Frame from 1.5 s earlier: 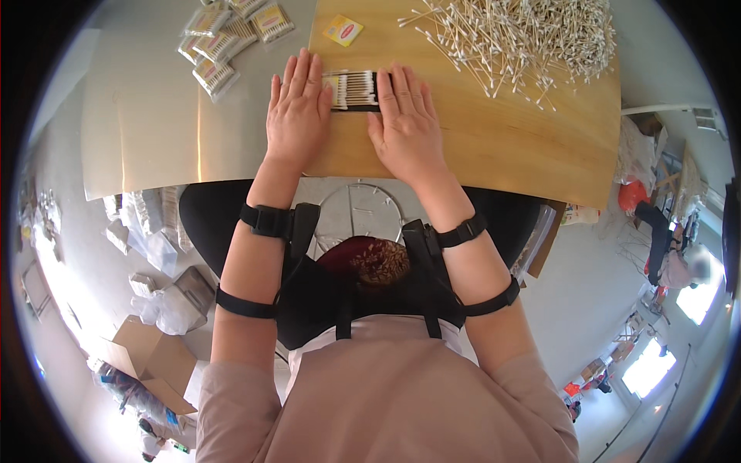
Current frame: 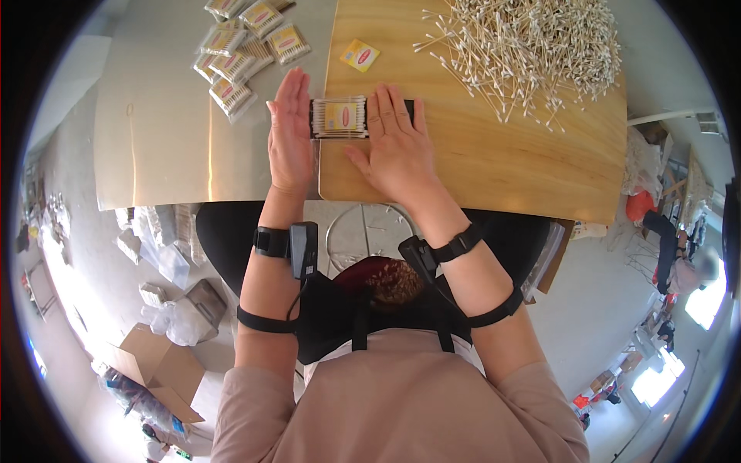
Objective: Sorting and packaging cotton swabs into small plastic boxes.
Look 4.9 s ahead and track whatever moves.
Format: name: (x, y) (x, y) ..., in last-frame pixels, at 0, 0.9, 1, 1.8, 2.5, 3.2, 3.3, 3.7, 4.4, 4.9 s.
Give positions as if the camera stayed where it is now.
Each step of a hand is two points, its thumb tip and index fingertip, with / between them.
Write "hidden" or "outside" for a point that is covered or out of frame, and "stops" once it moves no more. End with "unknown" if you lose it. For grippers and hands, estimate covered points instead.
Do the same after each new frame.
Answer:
left hand: (268, 99)/(298, 71) (288, 95)/(306, 70) (296, 94)/(308, 70) (425, 99)/(438, 78) (419, 131)/(418, 118) unknown
right hand: (349, 146)/(378, 95) (356, 138)/(380, 94) (360, 135)/(383, 94) (494, 113)/(504, 105) (477, 118)/(478, 119) (468, 112)/(483, 111) (468, 114)/(481, 114) (459, 125)/(465, 128) (489, 118)/(500, 106) (500, 124)/(499, 119)

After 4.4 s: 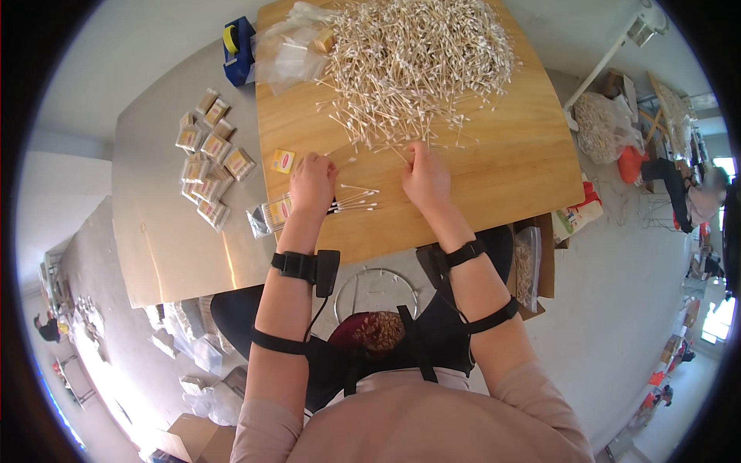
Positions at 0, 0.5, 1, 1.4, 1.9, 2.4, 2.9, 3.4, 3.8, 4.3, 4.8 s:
single cotton swab: (401, 155) (410, 157) (367, 155) (350, 169) hidden hidden hidden hidden hidden hidden hidden
single cotton swab: hidden hidden hidden hidden (391, 151) (396, 168) (356, 182) hidden hidden hidden hidden
single cotton swab: hidden hidden hidden hidden hidden hidden hidden (374, 170) (402, 173) (381, 169) (362, 159)
left hand: (333, 171)/(329, 170) (341, 178)/(338, 177) (337, 176)/(335, 175) (341, 182)/(340, 179) (351, 192)/(351, 188) (340, 186)/(340, 176) (333, 156)/(329, 148) (352, 161)/(348, 158) (359, 160)/(354, 160) (343, 181)/(340, 181) (352, 193)/(349, 191)
right hand: (409, 164)/(413, 149) (422, 165)/(420, 161) (382, 158)/(379, 155) (369, 165)/(363, 165) (390, 159)/(400, 152) (407, 171)/(410, 171) (377, 179)/(376, 179) (393, 167)/(394, 166) (416, 179)/(419, 174) (395, 170)/(397, 167) (380, 161)/(380, 159)

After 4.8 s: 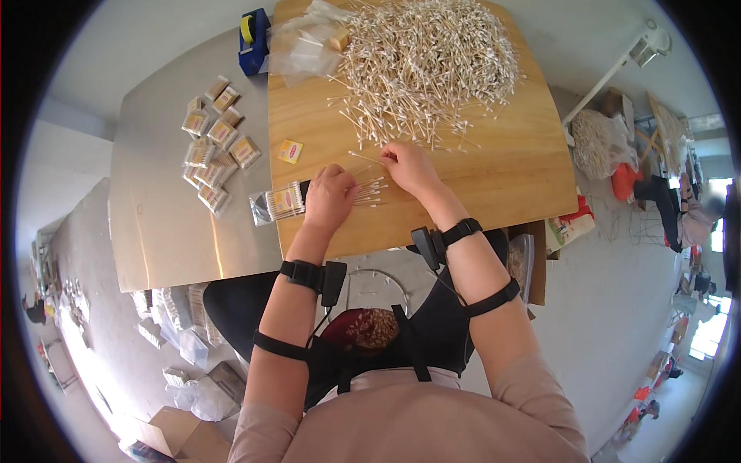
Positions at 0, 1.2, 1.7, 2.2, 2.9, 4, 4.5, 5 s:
left hand: (355, 189)/(352, 187) (341, 162)/(348, 154) (332, 165)/(341, 149) (355, 178)/(355, 163) (370, 201)/(352, 170) (357, 194)/(348, 167) (357, 194)/(348, 167) unknown
right hand: (384, 160)/(385, 159) (367, 197)/(375, 165) (366, 210)/(379, 166) (360, 202)/(375, 165) (368, 204)/(375, 167) (389, 195)/(380, 194) (383, 196)/(374, 195) (382, 195)/(373, 191)

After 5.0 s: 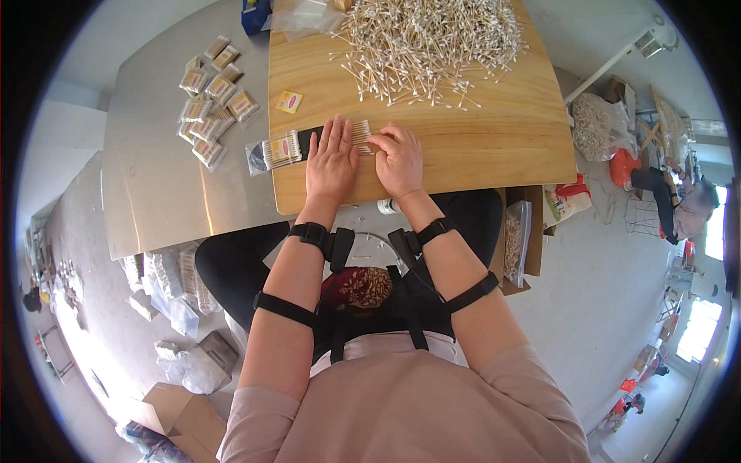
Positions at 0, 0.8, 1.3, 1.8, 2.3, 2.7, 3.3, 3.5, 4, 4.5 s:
single cotton swab: hidden hidden hidden hidden hidden hidden (366, 100) (357, 128) hidden hidden
right hand: (379, 148)/(371, 144) (378, 148)/(371, 135) (376, 147)/(369, 134) (377, 145)/(369, 127) (374, 141)/(369, 125) (375, 131)/(366, 126) (385, 113)/(382, 106) (373, 125)/(370, 122) (387, 160)/(375, 154) (386, 161)/(372, 151)

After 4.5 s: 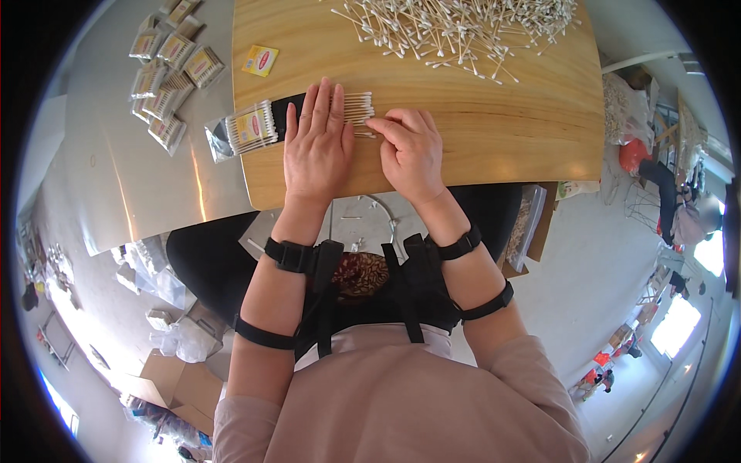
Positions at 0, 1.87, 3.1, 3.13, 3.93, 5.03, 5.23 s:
single cotton swab: hidden hidden (407, 106) (424, 109) hidden hidden hidden
single cotton swab: hidden hidden hidden hidden hidden (412, 75) (362, 78)
right hand: (390, 136)/(373, 124) (385, 123)/(373, 109) (436, 115)/(435, 111) (451, 120)/(450, 116) (542, 188)/(543, 185) (430, 84)/(433, 84) (384, 79)/(384, 79)

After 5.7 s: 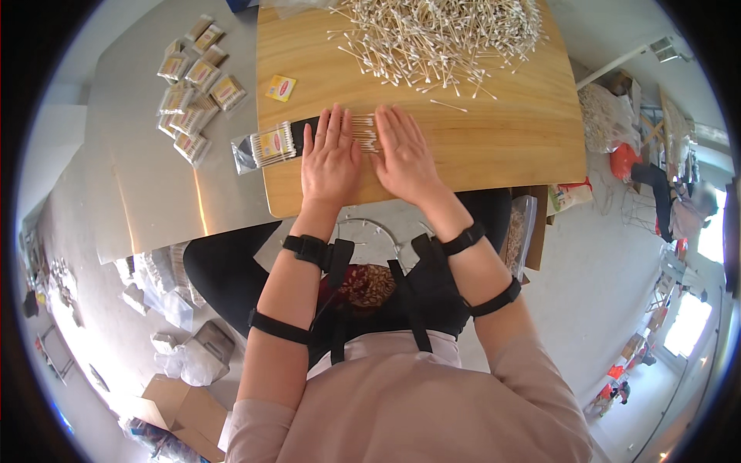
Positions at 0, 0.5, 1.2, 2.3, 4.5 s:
right hand: (377, 147)/(379, 111) (367, 145)/(371, 110) (363, 144)/(365, 112) (388, 143)/(376, 140) (380, 142)/(372, 123)

